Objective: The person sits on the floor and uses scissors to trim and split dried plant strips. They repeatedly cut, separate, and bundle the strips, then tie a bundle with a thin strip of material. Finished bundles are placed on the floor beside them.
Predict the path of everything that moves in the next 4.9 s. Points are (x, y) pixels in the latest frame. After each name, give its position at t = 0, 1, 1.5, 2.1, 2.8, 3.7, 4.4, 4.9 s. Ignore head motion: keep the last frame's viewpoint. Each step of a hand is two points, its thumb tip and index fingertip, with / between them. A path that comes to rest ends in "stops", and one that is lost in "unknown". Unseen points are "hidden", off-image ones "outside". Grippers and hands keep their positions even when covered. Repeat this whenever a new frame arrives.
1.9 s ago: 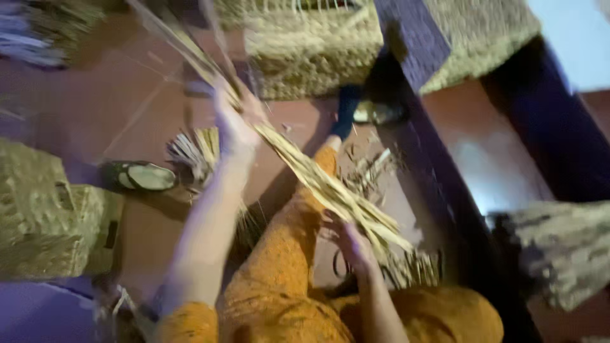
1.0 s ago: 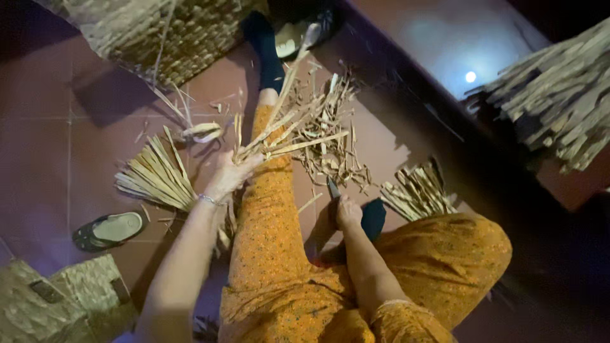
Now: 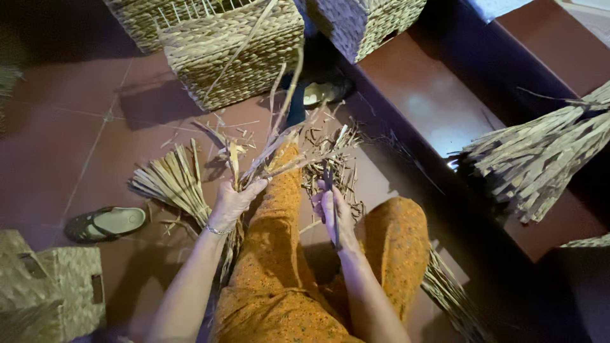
handful of dried plant strips: (243, 183) (248, 192) (254, 190) (260, 198) (269, 199) (271, 201) (281, 211) (280, 212)
left hand: (264, 183)/(260, 185) (264, 188)/(260, 191) (269, 188)/(266, 194) (278, 196)/(273, 203) (277, 188)/(281, 196) (289, 203)/(286, 192) (297, 214)/(293, 207) (299, 209)/(293, 207)
right hand: (327, 194)/(321, 184) (326, 195)/(316, 189) (336, 195)/(326, 195) (337, 197)/(329, 196) (337, 197)/(322, 197) (325, 200)/(319, 203) (325, 200)/(326, 198) (335, 197)/(326, 203)

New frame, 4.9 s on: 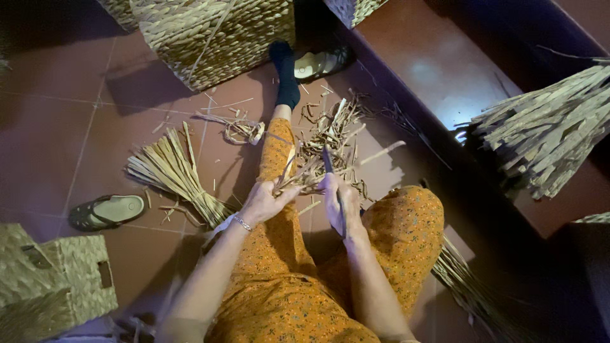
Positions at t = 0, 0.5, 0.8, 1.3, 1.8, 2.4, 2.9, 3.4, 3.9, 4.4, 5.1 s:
black metal scissors: (331, 173) (309, 184) (305, 188) (357, 177) (347, 172) (329, 182) (335, 176) (315, 183) (317, 183) (349, 178) (319, 186)
handful of dried plant strips: (276, 193) (273, 191) (274, 193) (242, 179) (220, 190) (244, 192) (247, 195) (253, 192) (256, 196) (246, 188) (238, 189)
left hand: (295, 190)/(290, 188) (289, 186)/(287, 181) (293, 188)/(286, 179) (262, 169)/(260, 172) (242, 181)/(238, 172) (267, 192)/(264, 186) (271, 199)/(266, 198) (275, 188)/(269, 181) (277, 192)/(274, 195) (267, 180)/(261, 180) (253, 178)/(252, 174)
right hand: (332, 177)/(323, 183) (299, 195)/(310, 184) (299, 194)/(307, 193) (367, 170)/(342, 168) (347, 173)/(334, 173) (320, 183)/(327, 170) (335, 178)/(329, 181) (319, 186)/(309, 190) (314, 185)/(313, 185) (353, 176)/(331, 180) (320, 183)/(312, 189)

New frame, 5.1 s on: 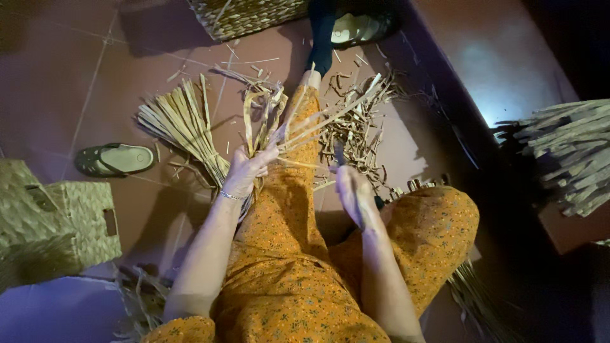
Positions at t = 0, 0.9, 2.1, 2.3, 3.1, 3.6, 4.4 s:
black metal scissors: (342, 170) (323, 169) (265, 174) (285, 168) (407, 219) (402, 229) (375, 223)
handful of dried plant strips: (257, 160) (252, 163) (232, 176) (238, 173) (328, 202) (328, 206) (322, 215)
left hand: (275, 151)/(274, 146) (268, 149)/(269, 147) (247, 165)/(257, 163) (256, 161)/(258, 168) (349, 196)/(349, 196) (356, 204)/(352, 199) (346, 218)/(347, 199)
right hand: (346, 167)/(333, 171) (323, 174)/(316, 168) (300, 179)/(304, 180) (309, 177)/(312, 172) (395, 224)/(381, 217) (389, 236)/(384, 224) (357, 236)/(373, 223)

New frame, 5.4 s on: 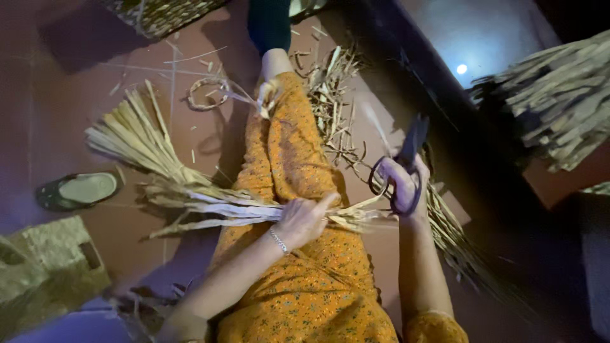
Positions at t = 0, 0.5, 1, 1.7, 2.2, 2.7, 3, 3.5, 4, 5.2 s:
black metal scissors: (404, 167) (372, 199) (364, 198) (376, 185) (372, 194) (367, 207) (367, 207) (367, 207) (367, 207) hidden
handful of dried plant strips: (276, 212) (281, 201) (285, 212) (255, 124) (83, 61) (328, 74) (384, 137) (444, 235) (428, 223) hidden
twisted straw tie loop: (267, 98) (267, 98) (267, 98) (267, 98) (267, 98) (267, 98) (267, 98) (265, 145) (243, 132) (236, 158)
left hand: (325, 217)/(337, 197) (317, 210)/(337, 181) (320, 223)/(332, 213) (263, 137)/(247, 98) (88, 10)/(98, 12) (329, 92)/(325, 50) (364, 181)/(382, 93) (256, 155)/(255, 134) (225, 145)/(223, 139) (214, 160)/(225, 161)
right hand: (382, 164)/(383, 157) (365, 207)/(361, 205) (352, 212)/(351, 189) (366, 187)/(377, 173) (350, 179)/(361, 165) (254, 134)/(258, 102) (350, 143)/(327, 130) (494, 258)/(485, 249) (474, 252)/(465, 248) (272, 130)/(270, 134)

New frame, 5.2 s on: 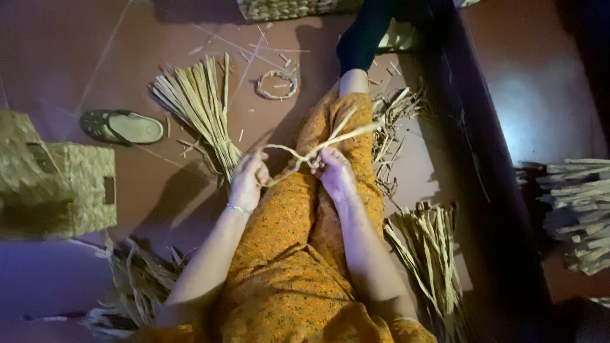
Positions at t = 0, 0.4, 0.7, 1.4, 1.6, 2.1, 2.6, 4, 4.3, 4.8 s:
twisted straw tie loop: (291, 162) (282, 163) (297, 140) (308, 137) (306, 137) (298, 135) (312, 141) (306, 157) (303, 171) (293, 173)
left hand: (259, 153)/(268, 157) (247, 148)/(250, 154) (282, 150)/(274, 138) (309, 147)/(291, 142) (293, 136)/(290, 146) (286, 140)/(289, 138) (302, 151)/(303, 155) (291, 154)/(293, 158) (291, 177)/(293, 186) (251, 170)/(257, 179)
right hand: (323, 146)/(320, 149) (330, 140)/(327, 141) (331, 123)/(327, 124) (319, 123)/(320, 117) (317, 127)/(316, 122) (305, 139)/(298, 146) (322, 129)/(314, 130) (316, 148)/(321, 125) (338, 141)/(333, 132) (359, 137)/(345, 134)

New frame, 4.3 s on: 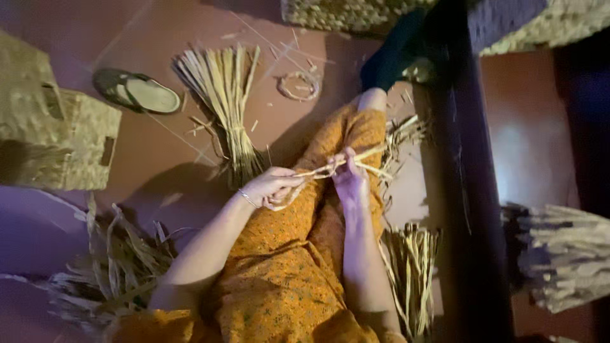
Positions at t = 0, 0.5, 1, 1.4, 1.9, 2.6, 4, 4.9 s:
twisted straw tie loop: (310, 176) (300, 176) (274, 176) (259, 180) (298, 196) (277, 160) (336, 195) (269, 192)
twisted straw tie loop: (298, 86) (298, 86) (298, 86) (298, 86) (298, 86) (312, 111) (344, 251) (347, 232)
left hand: (301, 180)/(301, 188) (264, 165)/(268, 174) (184, 142)/(196, 148) (154, 107)/(158, 109) (294, 88)/(282, 99) (317, 86)/(313, 85) (344, 223)/(348, 225) (358, 211)/(363, 204)
right hand: (351, 155)/(347, 146) (369, 155)/(358, 150) (376, 155)/(359, 160) (386, 162)/(373, 166) (350, 168)/(341, 165) (375, 142)/(386, 126) (376, 247)/(366, 243) (375, 202)/(370, 201)

